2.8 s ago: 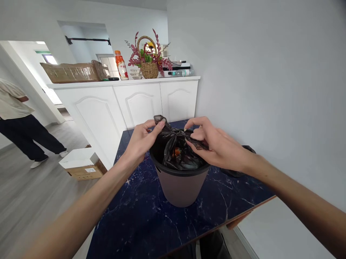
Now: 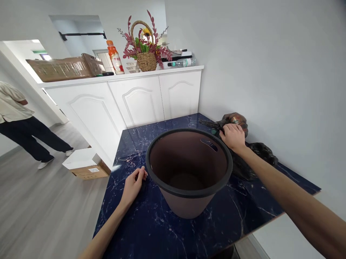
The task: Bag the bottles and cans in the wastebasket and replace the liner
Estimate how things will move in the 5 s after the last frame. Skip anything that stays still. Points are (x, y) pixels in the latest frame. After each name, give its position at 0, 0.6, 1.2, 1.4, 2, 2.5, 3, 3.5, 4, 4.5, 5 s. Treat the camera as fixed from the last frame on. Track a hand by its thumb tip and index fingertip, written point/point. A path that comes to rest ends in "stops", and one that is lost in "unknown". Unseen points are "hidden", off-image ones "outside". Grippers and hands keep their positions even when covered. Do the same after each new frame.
filled black trash bag: (234, 122) (223, 127) stops
empty black bin liner: (255, 158) (255, 158) (255, 158) (255, 158) (253, 158) (259, 194) hidden hidden hidden hidden hidden
left hand: (146, 167)/(146, 178) (147, 168)/(148, 177) (149, 174)/(149, 179) (149, 175)/(150, 179) (150, 175)/(151, 180) (135, 171)/(137, 178) (174, 237)/(178, 236) outside (95, 241)/outside outside unknown
right hand: (222, 130)/(221, 131) (233, 157)/(237, 149) (235, 169)/(237, 161) (235, 169)/(236, 161) (236, 171)/(237, 162) (260, 192)/(249, 181) (303, 242)/(269, 216) outside/(277, 239) outside unknown

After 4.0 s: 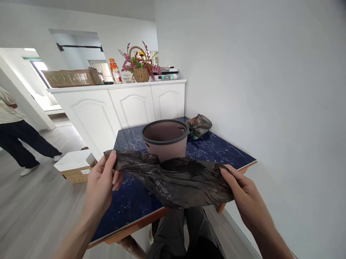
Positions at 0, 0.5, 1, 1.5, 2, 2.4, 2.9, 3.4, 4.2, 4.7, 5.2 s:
empty black bin liner: (174, 180) (163, 194) (143, 196) (108, 212) (103, 216) (127, 217) (137, 213) (157, 218) (164, 170) (162, 139) (165, 154)
left hand: (118, 152)/(116, 167) (126, 167)/(127, 160) (130, 162)/(124, 181) unknown
right hand: (220, 169)/(213, 174) (205, 167)/(201, 180) (175, 200)/(176, 178) (179, 185)/(173, 167) (178, 177)/(170, 176) (186, 199)/(177, 184) (190, 196)/(186, 197) (198, 209)/(196, 208) (164, 174)/(173, 175) (174, 125)/(167, 125) (165, 147)/(169, 146)

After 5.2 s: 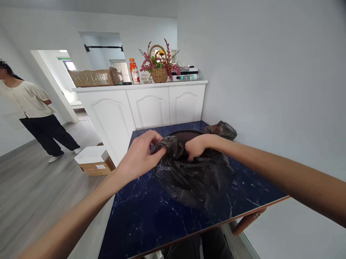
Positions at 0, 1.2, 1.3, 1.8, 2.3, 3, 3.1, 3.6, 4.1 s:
empty black bin liner: (192, 174) (190, 166) (189, 163) (190, 165) (192, 166) (188, 166) (188, 167) (193, 165) (267, 140)
right hand: (189, 162)/(193, 161) (213, 141)/(213, 137) (220, 134)/(216, 129) (225, 169)/(222, 174) (227, 169)/(224, 168) (226, 162)/(220, 153) (215, 168)/(209, 155) (212, 169)/(213, 137) (207, 172)/(201, 158)

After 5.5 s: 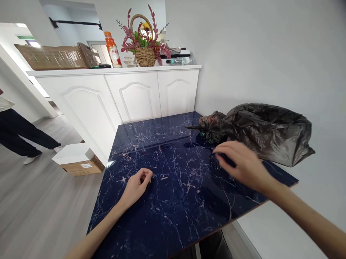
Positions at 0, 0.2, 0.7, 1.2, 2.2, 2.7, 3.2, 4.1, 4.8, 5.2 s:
filled black trash bag: (213, 127) (213, 127) (213, 127) (213, 127) (213, 127) (213, 127) (213, 127) (213, 127) (199, 106) (178, 106)
left hand: (153, 172)/(152, 176) (165, 159)/(164, 165) (168, 155)/(167, 161) (168, 155)/(168, 161) (168, 155)/(167, 161) (167, 155)/(167, 162) stops
right hand: (219, 155)/(214, 151) (189, 159)/(187, 158) (184, 151)/(184, 155) (184, 150)/(185, 153) (184, 149)/(184, 153) (184, 148)/(185, 152) (184, 148)/(184, 152) (197, 144)/(199, 138) (192, 146)/(191, 141) (173, 158)/(167, 152)

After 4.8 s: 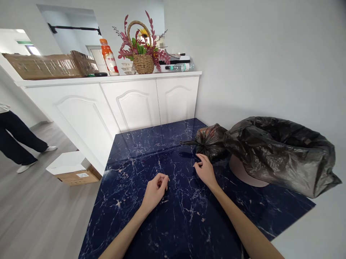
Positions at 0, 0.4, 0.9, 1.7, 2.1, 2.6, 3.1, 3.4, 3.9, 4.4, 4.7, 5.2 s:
filled black trash bag: (212, 142) (193, 154) (181, 162) (180, 162) (180, 163) (178, 165) (176, 166) (175, 168) (172, 170) (177, 174) (178, 178) (176, 174)
clear bottle with teal cap: hidden hidden hidden hidden hidden hidden hidden hidden hidden (171, 178) (171, 178) (159, 184)
left hand: (169, 176)/(169, 183) (166, 175)/(166, 181) (163, 173)/(161, 172) (168, 178)/(166, 173) (158, 173)/(157, 176) (160, 175)/(157, 173) (155, 173)/(156, 179) (147, 172)/(151, 173) (138, 181)/(139, 184) (170, 201)/(172, 198) (179, 223)/(185, 224) (182, 200)/(174, 198)
right hand: (196, 162)/(194, 155) (175, 179)/(169, 171) (176, 174)/(171, 167) (174, 175)/(174, 176) (179, 171)/(180, 171) (179, 174)/(176, 167) (175, 176)/(173, 169) (185, 166)/(185, 167) (192, 164)/(192, 163) (192, 169)/(190, 164) (199, 161)/(197, 155) (198, 158)/(197, 158)

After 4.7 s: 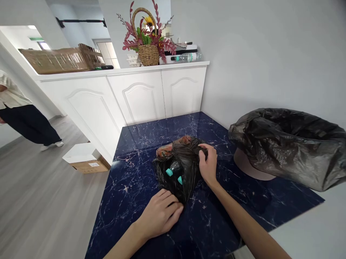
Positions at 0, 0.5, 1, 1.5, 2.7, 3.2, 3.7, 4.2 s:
clear bottle with teal cap: (175, 167) (162, 172) (146, 178) (107, 161) (114, 157) stops
clear bottle with teal cap: (182, 177) hidden hidden hidden hidden (160, 177) (101, 179) (105, 177)
left hand: (179, 207)/(186, 208) (183, 187)/(176, 185) (129, 168)/(128, 166) (94, 144)/(98, 144) (164, 180)/(163, 173) (158, 173)/(155, 174) (87, 162)/(71, 178) (97, 159)/(80, 174)
right hand: (202, 152)/(200, 147) (201, 149)/(199, 150) (210, 146)/(207, 150) (210, 146)/(208, 151) (209, 147)/(207, 152) (212, 146)/(210, 150) (211, 147)/(209, 151) (210, 148)/(207, 152)

